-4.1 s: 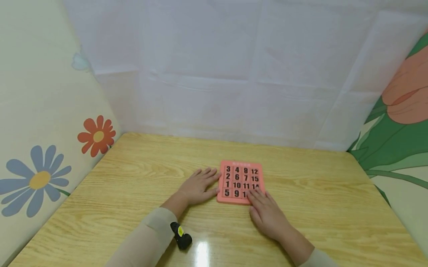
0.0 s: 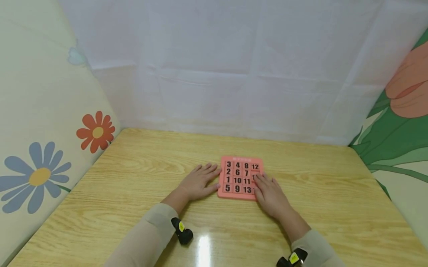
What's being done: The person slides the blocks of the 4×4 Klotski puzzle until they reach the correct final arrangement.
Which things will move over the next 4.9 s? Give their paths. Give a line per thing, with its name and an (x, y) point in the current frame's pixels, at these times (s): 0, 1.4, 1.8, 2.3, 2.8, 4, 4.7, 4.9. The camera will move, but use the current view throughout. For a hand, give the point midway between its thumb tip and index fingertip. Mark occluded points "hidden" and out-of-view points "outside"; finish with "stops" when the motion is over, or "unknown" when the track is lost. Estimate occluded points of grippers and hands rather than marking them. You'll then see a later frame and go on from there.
right hand: (240, 181) (243, 179) (240, 170) (239, 170) (240, 173) (240, 177) (232, 172) (229, 170)

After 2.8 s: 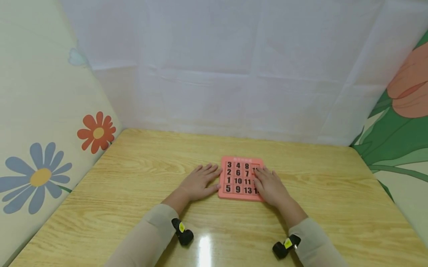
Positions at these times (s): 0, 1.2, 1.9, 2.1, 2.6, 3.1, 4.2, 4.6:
pink number 8 tile: (247, 166) (247, 166) (247, 166) (247, 167) (249, 166) (254, 167) stops
right hand: (240, 173) (240, 178) (233, 172) (229, 171) (229, 170) (235, 170) (228, 170) (221, 170)

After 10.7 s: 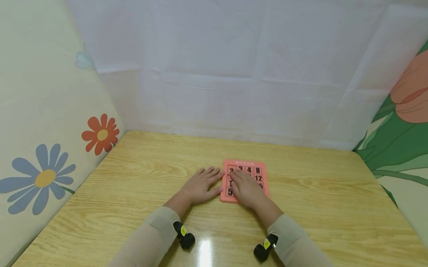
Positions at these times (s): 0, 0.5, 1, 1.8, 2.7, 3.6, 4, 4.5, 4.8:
right hand: (216, 176) (216, 175) (216, 174) (218, 182) (217, 187) (216, 182) unknown

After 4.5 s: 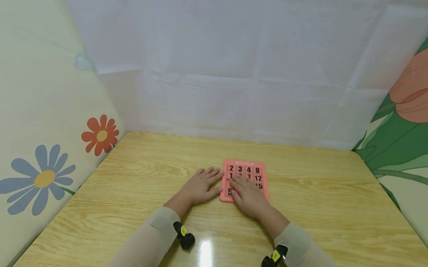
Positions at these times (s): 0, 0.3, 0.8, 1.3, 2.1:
right hand: (216, 184) (217, 191) (217, 200) (217, 200) (217, 193)

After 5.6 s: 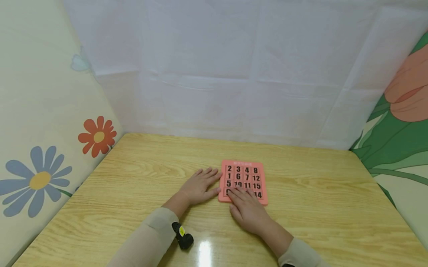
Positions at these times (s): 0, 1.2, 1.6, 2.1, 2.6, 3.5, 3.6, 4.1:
pink number 13 tile: hidden (248, 194) (245, 194) (240, 194) stops
right hand: (215, 197) (233, 199) (231, 199) (225, 199) (223, 199) (240, 199) stops

